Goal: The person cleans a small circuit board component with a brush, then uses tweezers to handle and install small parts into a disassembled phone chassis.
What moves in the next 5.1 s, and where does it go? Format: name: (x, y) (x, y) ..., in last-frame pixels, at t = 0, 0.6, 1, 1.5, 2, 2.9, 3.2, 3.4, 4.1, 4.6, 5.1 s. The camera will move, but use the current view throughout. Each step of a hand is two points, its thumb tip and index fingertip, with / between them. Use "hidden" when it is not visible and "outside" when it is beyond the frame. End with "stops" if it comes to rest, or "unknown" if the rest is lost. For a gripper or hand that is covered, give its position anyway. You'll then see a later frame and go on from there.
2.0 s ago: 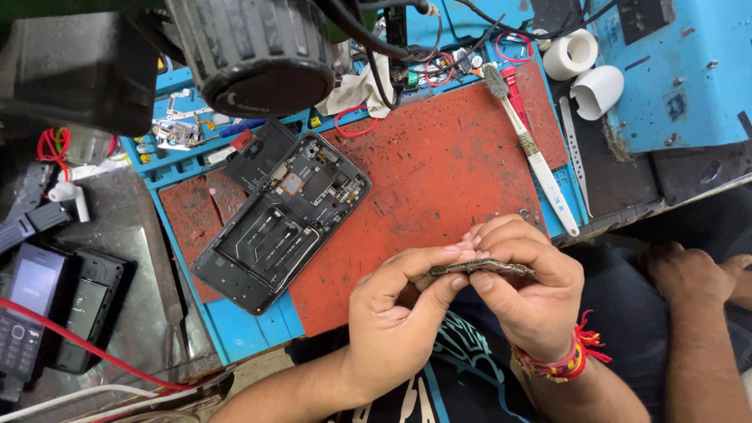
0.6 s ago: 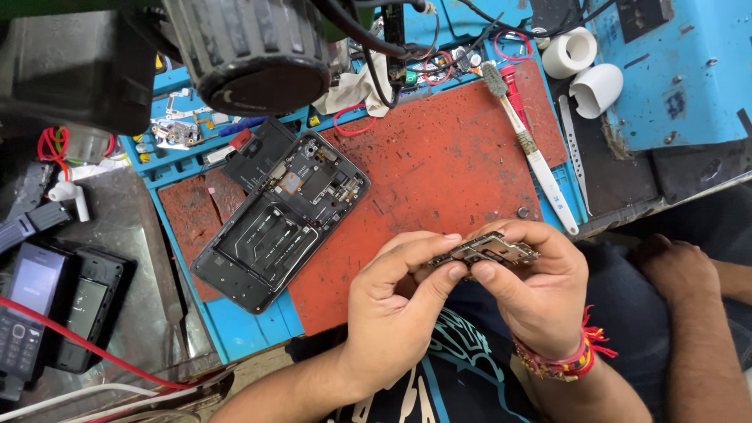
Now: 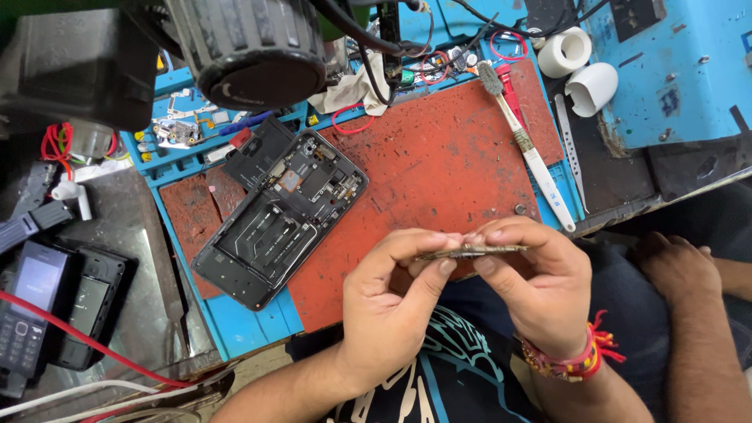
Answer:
phone motherboard with camera lenses: (470, 251) (469, 253) (492, 287) (511, 305) (562, 263) (470, 228) (467, 225) (457, 228) (441, 227) stops
open black smartphone chassis: (280, 220) (280, 220) (280, 220) (286, 225) (398, 257) (400, 240) stops
left hand: (447, 266)/(447, 244) (439, 279)/(454, 255) (392, 269)/(373, 226) (322, 259)/(242, 174) (410, 299)/(394, 203) (424, 290)/(406, 236) (419, 286)/(406, 238) (419, 284)/(406, 236) (417, 286)/(410, 238) stops
right hand: (483, 261)/(492, 234) (505, 237)/(510, 235) (514, 272)/(535, 266) (554, 301)/(554, 290) (602, 249)/(612, 235) (506, 211)/(496, 183) (501, 206)/(489, 182) (490, 211)/(480, 182) (467, 210)/(477, 193) (478, 246)/(475, 219) (482, 234)/(476, 216)

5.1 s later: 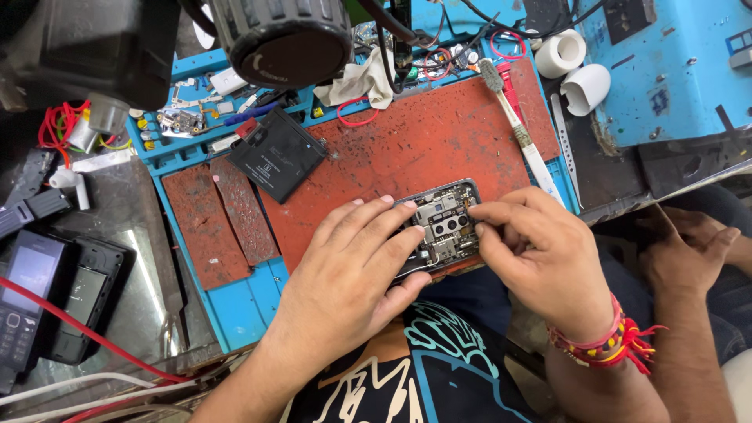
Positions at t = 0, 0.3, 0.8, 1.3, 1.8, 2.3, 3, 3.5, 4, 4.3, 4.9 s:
phone motherboard with camera lenses: (445, 227) (448, 225) (448, 224) (452, 220) (452, 220) (453, 218) (458, 217) (454, 218) stops
open black smartphone chassis: (399, 236) (403, 235) (405, 233) stops
left hand: (424, 281)/(418, 230) (426, 282)/(431, 223) (428, 278)/(429, 216) (425, 277)/(430, 216) (424, 274)/(432, 219) (431, 281)/(438, 237) stops
right hand: (483, 229)/(477, 212) (480, 252)/(474, 228) (467, 261)/(474, 237) (468, 256)/(476, 242) (471, 255)/(477, 237) (469, 263)/(467, 248) (510, 306)/(527, 244) (481, 250)/(476, 229) (481, 250)/(472, 231) (479, 256)/(473, 229) (482, 267)/(470, 234)

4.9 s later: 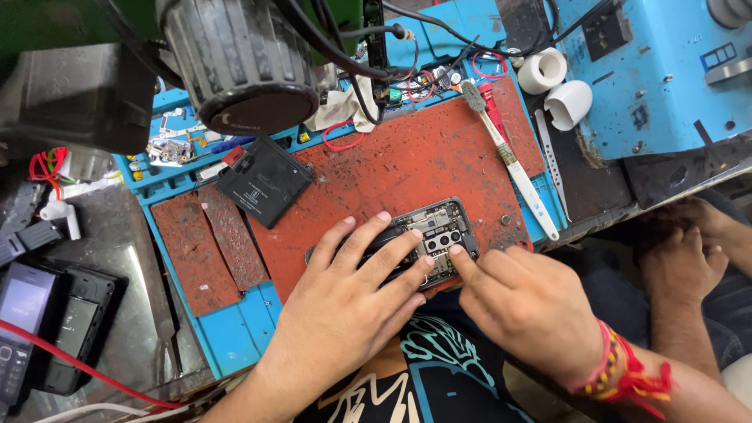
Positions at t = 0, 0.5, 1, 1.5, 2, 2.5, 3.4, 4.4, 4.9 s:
phone motherboard with camera lenses: (437, 241) (438, 240) (438, 243) (441, 240) (439, 240) (438, 240) (441, 239) (443, 248) (461, 256)
open black smartphone chassis: (392, 254) (394, 252) (392, 257) (394, 253) (393, 253) (393, 253) (395, 252) (400, 260) (419, 274)
left hand: (419, 304)/(424, 263) (421, 302)/(425, 264) (417, 305)/(424, 266) (420, 304)/(425, 263) (420, 303)/(425, 262) (421, 303)/(426, 262) (423, 305)/(427, 243) (426, 309)/(427, 248) (441, 317)/(426, 236)
right hand: (468, 286)/(455, 254) (471, 275)/(460, 251) (492, 325)/(478, 282) (551, 318)/(569, 307) (467, 270)/(459, 249) (462, 287)/(455, 248) (466, 271)/(461, 255) (467, 278)/(466, 261) (491, 291)/(539, 226)

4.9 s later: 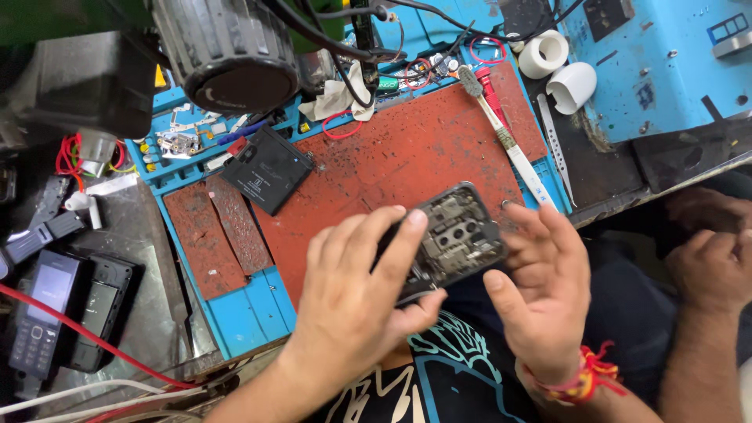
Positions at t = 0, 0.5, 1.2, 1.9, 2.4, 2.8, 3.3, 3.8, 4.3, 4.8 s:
phone motherboard with camera lenses: (456, 235) (477, 216) (381, 239) (380, 232) stops
open black smartphone chassis: (414, 253) (500, 257) (421, 227) (417, 214) (415, 215) (415, 213) (414, 214) stops
left hand: (437, 297)/(419, 213) (421, 325)/(389, 264) (391, 301)/(384, 256) (375, 310)/(399, 269) (375, 321)/(399, 286) (376, 317)/(398, 285) stops
right hand: (489, 272)/(538, 207) (510, 204)/(499, 168) (424, 238)/(413, 217) (439, 267)/(424, 255) (436, 265)/(421, 253) (434, 269)/(421, 253) stops

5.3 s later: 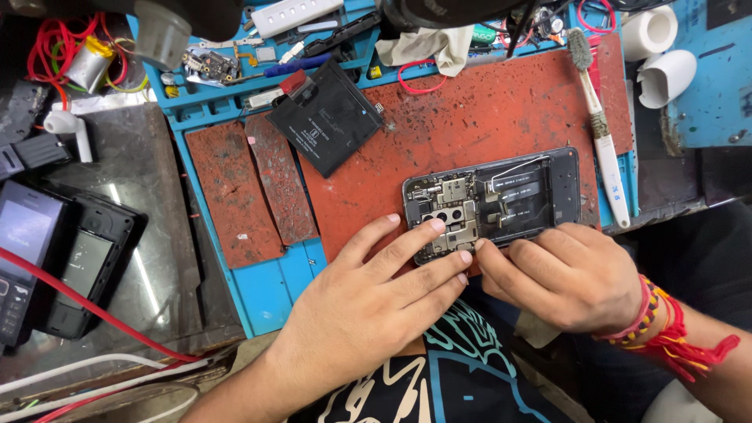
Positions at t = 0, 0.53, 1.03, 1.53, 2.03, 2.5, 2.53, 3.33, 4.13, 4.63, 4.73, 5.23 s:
right hand: (488, 268)/(483, 242) (483, 272)/(481, 241) (492, 266)/(484, 240) (492, 265)/(484, 248) (484, 266)/(478, 243) (484, 268)/(477, 242) (484, 268)/(477, 242) (492, 266)/(481, 239) (475, 260)/(476, 238) (473, 259)/(476, 239) (474, 260)/(476, 238) (484, 264)/(477, 240)

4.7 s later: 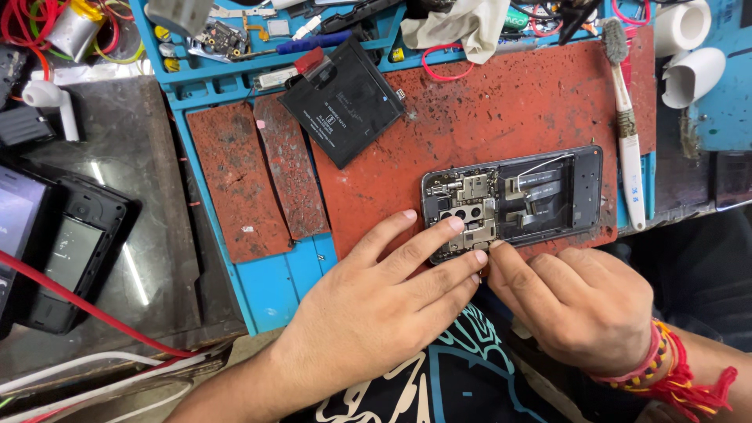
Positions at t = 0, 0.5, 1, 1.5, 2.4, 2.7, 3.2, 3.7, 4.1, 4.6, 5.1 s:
phone motherboard with camera lenses: (464, 211) (462, 213) (467, 223) (483, 226) (476, 226) (481, 227) (481, 222) stops
open black smartphone chassis: (512, 201) (513, 205) (524, 216) (540, 219) (536, 217) (542, 218) (540, 215) (534, 211) stops
perforated metal tweezers: (658, 145) (658, 145) (658, 145) (658, 145) (662, 149) (748, 187) (587, 317) (581, 306) (576, 304) (579, 309) (584, 307)
left hand: (444, 314)/(469, 280) (443, 318)/(471, 286) (444, 328)/(478, 296) (483, 299)/(498, 262) (479, 308)/(507, 268) (478, 308)/(501, 271) (477, 304)/(506, 265) (476, 302)/(504, 262) (477, 303)/(503, 259) (472, 309)/(501, 260) (471, 310)/(497, 262)
right hand: (493, 266)/(498, 244) (502, 270)/(499, 246) (676, 215)/(690, 209) (672, 188)/(690, 170) (675, 174)/(698, 151) (718, 217)/(750, 186) (560, 303)/(600, 306) (546, 288)/(577, 288) (543, 288)/(571, 286) (551, 292)/(577, 291) (537, 266)/(569, 263)

